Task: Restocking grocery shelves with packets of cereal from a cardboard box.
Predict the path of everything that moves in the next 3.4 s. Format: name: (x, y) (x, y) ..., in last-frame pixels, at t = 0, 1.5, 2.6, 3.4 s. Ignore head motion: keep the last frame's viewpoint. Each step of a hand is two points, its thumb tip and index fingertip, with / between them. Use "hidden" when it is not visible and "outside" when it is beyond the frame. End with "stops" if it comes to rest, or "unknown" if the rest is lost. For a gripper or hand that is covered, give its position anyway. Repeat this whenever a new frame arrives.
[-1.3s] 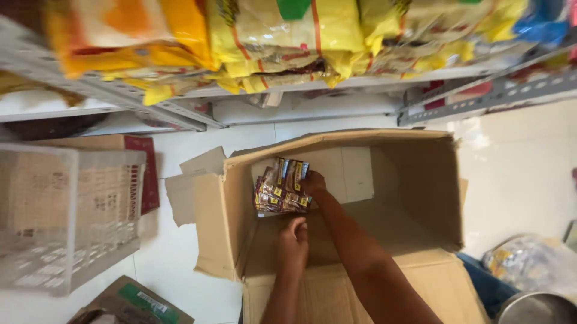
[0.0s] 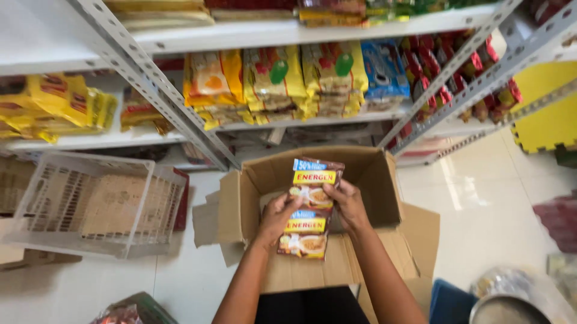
strip of brown Energen cereal packets: (309, 209) (249, 125) (207, 32) outside
left hand: (301, 201)/(307, 196) (239, 129)/(224, 90) (167, 18)/(180, 22) outside
right hand: (327, 185)/(323, 181) (281, 125)/(273, 119) (245, 13)/(248, 24) outside

